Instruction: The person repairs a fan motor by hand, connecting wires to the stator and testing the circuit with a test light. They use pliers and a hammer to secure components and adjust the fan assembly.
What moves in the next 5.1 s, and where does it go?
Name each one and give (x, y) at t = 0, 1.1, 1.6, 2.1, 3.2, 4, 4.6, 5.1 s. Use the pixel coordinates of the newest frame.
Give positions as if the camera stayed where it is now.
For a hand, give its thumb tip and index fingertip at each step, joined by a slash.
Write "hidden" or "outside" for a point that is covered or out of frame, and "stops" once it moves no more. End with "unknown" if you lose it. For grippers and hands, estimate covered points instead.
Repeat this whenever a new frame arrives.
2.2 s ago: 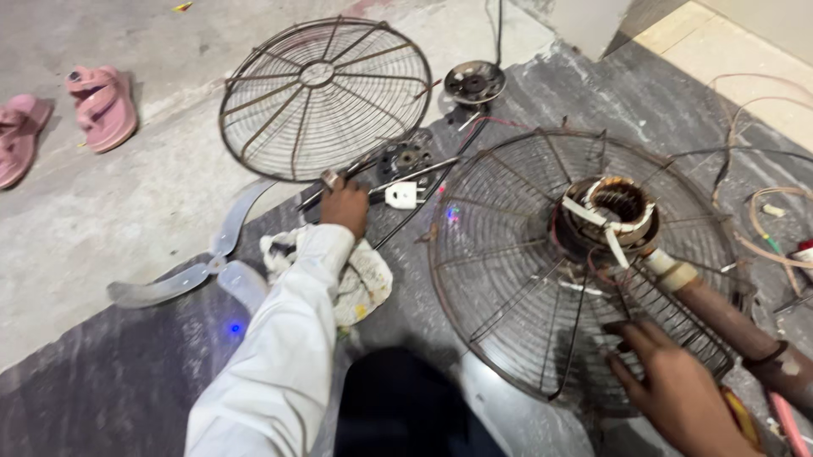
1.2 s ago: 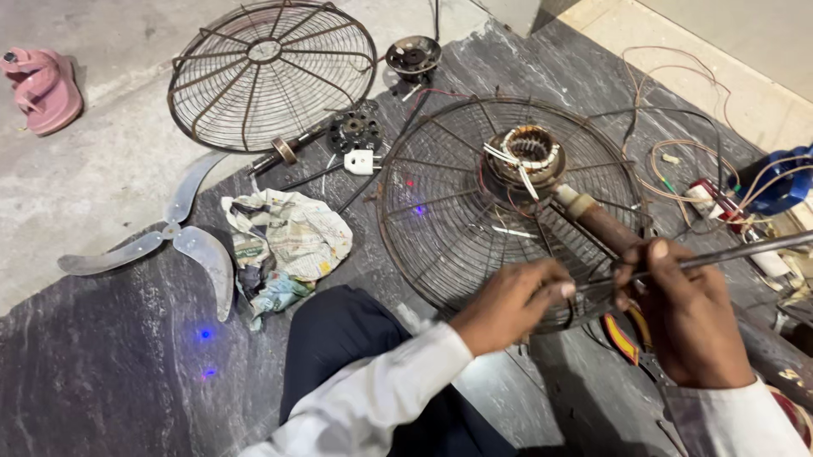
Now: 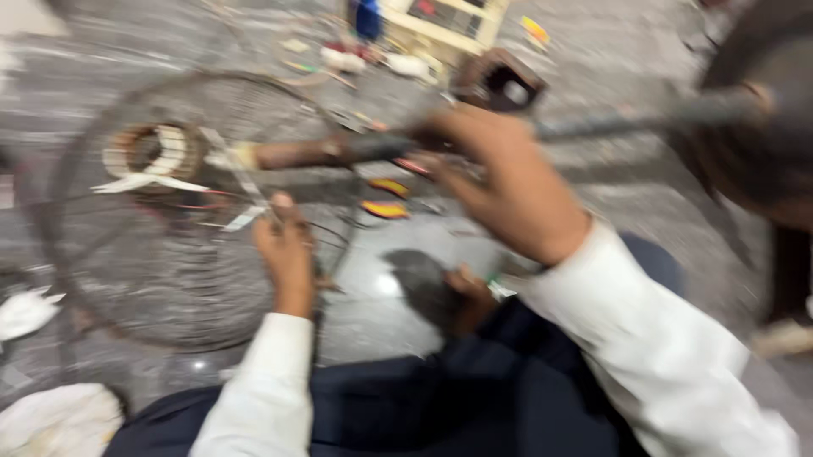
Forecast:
long steel rod (punch): (254, 190) (287, 209) (271, 227) (262, 222) (41, 117) outside outside (34, 43)
claw hammer with steel handle: hidden hidden (386, 186) (388, 224) (326, 122) (344, 159) (332, 163) (299, 117)
left hand: (281, 201)/(294, 224) (296, 215)/(302, 222) (285, 229)/(295, 241) (279, 233)/(286, 247) (51, 131)/(85, 129) outside outside (1, 52)/(47, 72)
right hand: (421, 164)/(415, 132) (410, 198)/(423, 188) (389, 207)/(400, 196) (441, 186)/(442, 179) (279, 103)/(287, 84) (286, 108)/(301, 123) (262, 107)/(274, 120) (206, 55)/(230, 72)

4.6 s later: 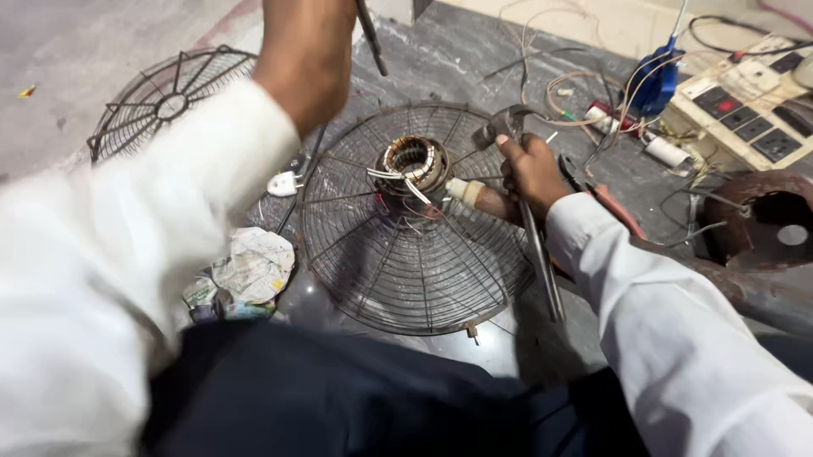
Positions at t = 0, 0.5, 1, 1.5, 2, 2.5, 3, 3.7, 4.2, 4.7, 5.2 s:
long steel rod (punch): (365, 19) (404, 40) outside (452, 35) (448, 45) (449, 49) (463, 60) (459, 69) (455, 69) (458, 84) (453, 85)
claw hammer with steel handle: (527, 209) (529, 161) (588, 61) (646, 21) (627, 17) (626, 4) outside outside outside outside outside
left hand: outside/(356, 2) (386, 40)/(396, 59) outside/(469, 21) (465, 34)/(472, 63) (463, 50)/(471, 71) (464, 57)/(470, 76) (471, 71)/(471, 80) (475, 75)/(470, 88) (473, 77)/(469, 90) (474, 82)/(467, 96) (473, 77)/(468, 88)
right hand: (503, 138)/(504, 152) (494, 85)/(499, 103) (518, 39)/(536, 39) (582, 51)/(598, 31) (569, 57)/(578, 44) (568, 41)/(576, 27) outside outside outside outside outside

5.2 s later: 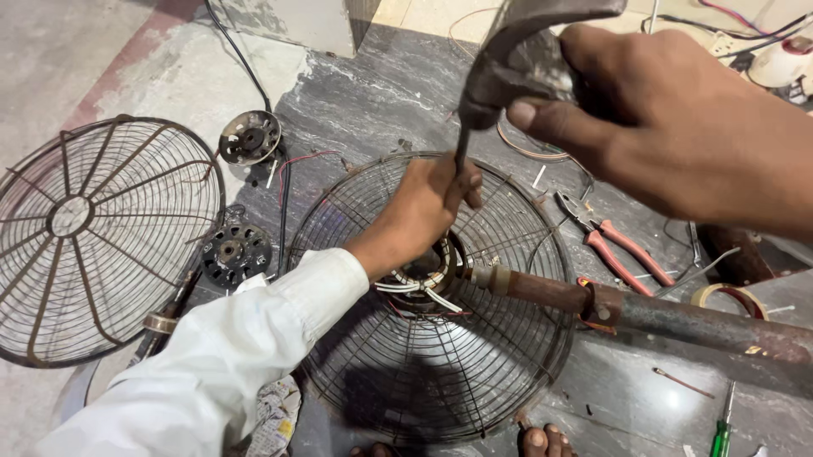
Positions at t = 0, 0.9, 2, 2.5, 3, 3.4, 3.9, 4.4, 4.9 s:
long steel rod (punch): (456, 180) (459, 170) (447, 165) (457, 189) (458, 173) (466, 172) (348, 108) (310, 241) (284, 273)
claw hammer with steel handle: (572, 76) (564, 35) (557, 40) (555, 53) (553, 64) (551, 72) (654, 288) (636, 268) (626, 254)
left hand: (480, 173)/(472, 180) (482, 176)/(475, 187) (468, 182)/(474, 183) (476, 184)/(469, 189) (477, 182)/(473, 196) (484, 171)/(481, 182) (367, 126)/(365, 144) (307, 255)/(303, 237) (399, 230)/(403, 226)
right hand: (540, 94)/(573, 109) (541, 73)/(537, 52) (552, 78)/(547, 66) (537, 68)/(545, 46) (521, 116)/(549, 89) (526, 117)/(561, 106) (584, 224)/(604, 258) (588, 225)/(603, 249) (588, 224)/(604, 225)

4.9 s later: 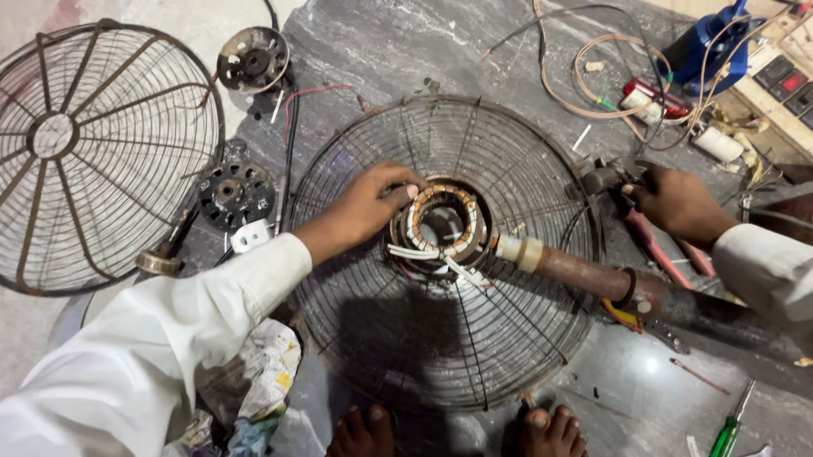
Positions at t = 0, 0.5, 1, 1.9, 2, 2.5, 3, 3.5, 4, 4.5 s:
claw hammer with steel handle: (667, 228) (652, 201) (647, 188) stops
copper-wound motor stator: (443, 222) (443, 222) (434, 209) (449, 223) (454, 218) (455, 212) (449, 216) (450, 218) (437, 210) (444, 166)
left hand: (414, 189)/(418, 184) (400, 194)/(408, 192) (420, 216)/(400, 232) (457, 228)/(448, 200) (484, 263)/(463, 226) (425, 319)/(413, 311) (388, 408)/(380, 398) stops
right hand: (628, 191)/(646, 193) (611, 160)/(628, 158) (448, 213)/(471, 192) (496, 201)/(491, 193) (540, 193)/(530, 172) (627, 231)/(629, 217) (618, 238)/(624, 235) (619, 242)/(625, 241) (626, 242)/(625, 242) (626, 243)/(632, 237)

